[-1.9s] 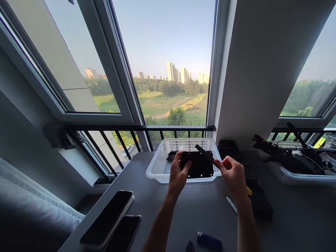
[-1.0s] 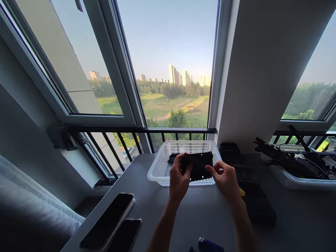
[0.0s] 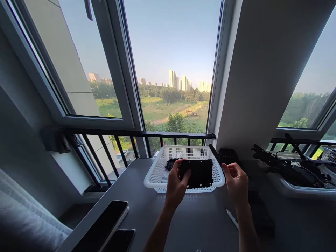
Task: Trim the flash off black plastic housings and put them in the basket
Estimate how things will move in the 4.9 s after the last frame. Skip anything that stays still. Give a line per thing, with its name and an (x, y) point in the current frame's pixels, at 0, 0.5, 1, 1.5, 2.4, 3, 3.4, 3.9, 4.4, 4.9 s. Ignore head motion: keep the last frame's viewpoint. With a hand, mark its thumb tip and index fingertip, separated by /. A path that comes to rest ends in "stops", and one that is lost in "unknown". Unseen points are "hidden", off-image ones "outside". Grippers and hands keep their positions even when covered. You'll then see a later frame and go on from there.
flat file with yellow and black handle: (221, 162) (223, 163) (216, 167) (223, 170) (195, 177) (200, 171) (197, 173) (205, 167) (206, 168) (212, 170)
left hand: (191, 170)/(188, 163) (194, 171)/(191, 165) (188, 164)/(187, 163) (197, 173)/(190, 164) (197, 175)/(193, 170) (194, 171)/(188, 167) (195, 171)/(188, 169) (194, 171)/(189, 167) (192, 168)/(182, 162) (189, 167)/(178, 165)
right hand: (220, 166)/(224, 172) (216, 167)/(216, 166) (209, 172)/(208, 169) (211, 170)/(212, 163) (198, 176)/(195, 189) (202, 173)/(200, 184) (200, 174)/(198, 187) (207, 171)/(204, 177) (208, 170)/(205, 175) (205, 174)/(205, 173)

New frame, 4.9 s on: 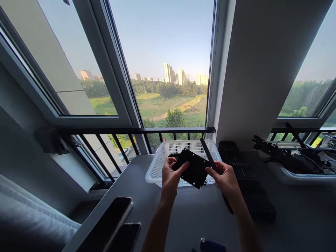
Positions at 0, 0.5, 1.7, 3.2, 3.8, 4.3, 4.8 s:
black plastic housing: (193, 168) (197, 171) (193, 167) (194, 166) (197, 164) (200, 173) (194, 171)
flat file with yellow and black handle: (213, 164) (216, 160) (215, 160) (219, 159) (217, 161) (207, 165) (197, 169)
left hand: (189, 162)/(178, 160) (195, 166)/(188, 161) (190, 162)/(183, 156) (191, 163)/(183, 158) (197, 168)/(186, 161) (202, 171)/(198, 162) (198, 168)/(194, 163)
right hand: (205, 168)/(206, 167) (217, 161)/(217, 166) (216, 162)/(222, 169) (220, 160)/(224, 166) (207, 166)/(209, 170) unknown

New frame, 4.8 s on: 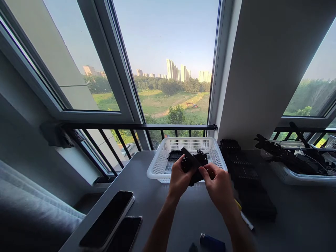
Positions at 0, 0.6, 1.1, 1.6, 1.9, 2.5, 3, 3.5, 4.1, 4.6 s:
black plastic housing: (195, 168) (194, 168) (193, 165) (199, 173) (202, 167) (196, 157) (198, 152) (192, 151) (190, 151) (192, 154)
flat file with yellow and black handle: (198, 166) (206, 161) (217, 157) (219, 166) (226, 162) (222, 153) (204, 165) (203, 167) (205, 166) (215, 162)
left hand: (200, 165)/(195, 160) (197, 165)/(193, 157) (196, 163)/(191, 158) (200, 171)/(192, 167) (194, 162)/(194, 162) (190, 156)/(187, 150) (191, 157)/(186, 148) (190, 157)/(182, 151) (192, 158)/(181, 151) (189, 157)/(180, 153)
right hand: (201, 167)/(201, 174) (207, 163)/(207, 170) (217, 159)/(214, 164) (211, 167)/(211, 160) (215, 164)/(216, 156) (223, 156)/(221, 162) (207, 165)/(213, 177) (205, 168)/(211, 177) (208, 167)/(214, 176) (217, 165)/(223, 173)

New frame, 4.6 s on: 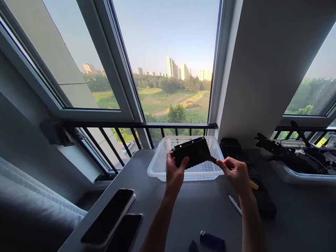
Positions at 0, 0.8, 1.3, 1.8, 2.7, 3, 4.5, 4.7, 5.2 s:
black plastic housing: (192, 153) (192, 154) (201, 157) (208, 155) (193, 168) (193, 167) (194, 167) (193, 167) (202, 173)
flat file with yellow and black handle: (215, 161) (222, 157) (222, 162) (216, 162) (213, 159) (209, 171) (214, 168) (211, 171) (217, 171)
left hand: (189, 156)/(180, 152) (189, 156)/(181, 151) (199, 161)/(189, 160) (212, 175)/(212, 169) (196, 167)/(178, 154) (195, 168)/(178, 155) (192, 166)/(179, 154) (193, 166)/(179, 155) (205, 170)/(192, 159)
right hand: (217, 163)/(223, 172) (223, 160)/(227, 168) (210, 159)/(217, 157) (212, 160)/(208, 152) (215, 163)/(210, 161) (211, 171)/(210, 175) (217, 169)/(218, 175) (215, 171)/(216, 178) (206, 175)/(208, 173)

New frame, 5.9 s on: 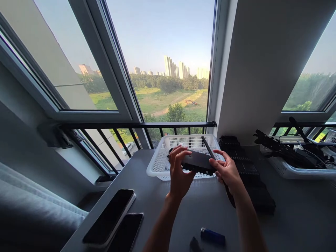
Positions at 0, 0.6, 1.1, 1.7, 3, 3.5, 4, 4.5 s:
black plastic housing: (198, 162) (200, 163) (197, 164) (197, 166) (198, 165) (193, 161) (205, 161) (188, 161)
flat file with yellow and black handle: (214, 158) (221, 155) (209, 168) (209, 170) (211, 169) (216, 168) (223, 162) (218, 177)
left hand: (196, 164)/(191, 153) (197, 160)/(191, 150) (191, 163)/(191, 158) (192, 164)/(190, 160) (194, 165)/(193, 160) (189, 162)/(186, 154) (196, 157)/(187, 149) (182, 153)/(181, 145)
right hand: (210, 159)/(213, 152) (212, 160)/(214, 151) (212, 167)/(225, 174) (212, 169)/(225, 175) (214, 169)/(227, 175) (217, 169)/(225, 172) (209, 168)/(209, 168) (207, 178)/(206, 167)

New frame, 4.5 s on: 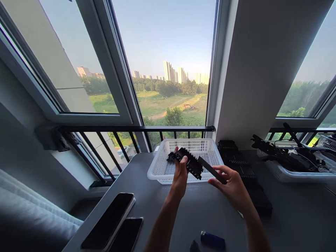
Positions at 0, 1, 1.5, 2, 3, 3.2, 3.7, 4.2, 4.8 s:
black plastic housing: (190, 163) (184, 164) (188, 167) (190, 168) (198, 172) (192, 168) (196, 171) (189, 166) (189, 165)
flat file with yellow and black handle: (218, 177) (223, 218) (231, 219) stops
small dark gray sanding pad: (195, 246) (195, 246) (195, 246) (201, 239) (211, 151) (208, 155) (213, 153) (214, 159) (213, 163)
left hand: (183, 156)/(182, 148) (176, 154)/(185, 150) (182, 155)/(189, 152) (186, 156)/(196, 155) (192, 156)/(203, 156) (183, 154)/(196, 152) (187, 155)/(199, 156) (179, 152)/(193, 152) (179, 152)/(193, 151)
right hand: (207, 179)/(207, 169) (220, 215)/(216, 205) (215, 230)/(210, 220) (206, 230)/(201, 219) (212, 164)/(209, 151) (209, 170)/(203, 154) (217, 168)/(212, 153) (218, 173)/(211, 160) (218, 174)/(209, 163)

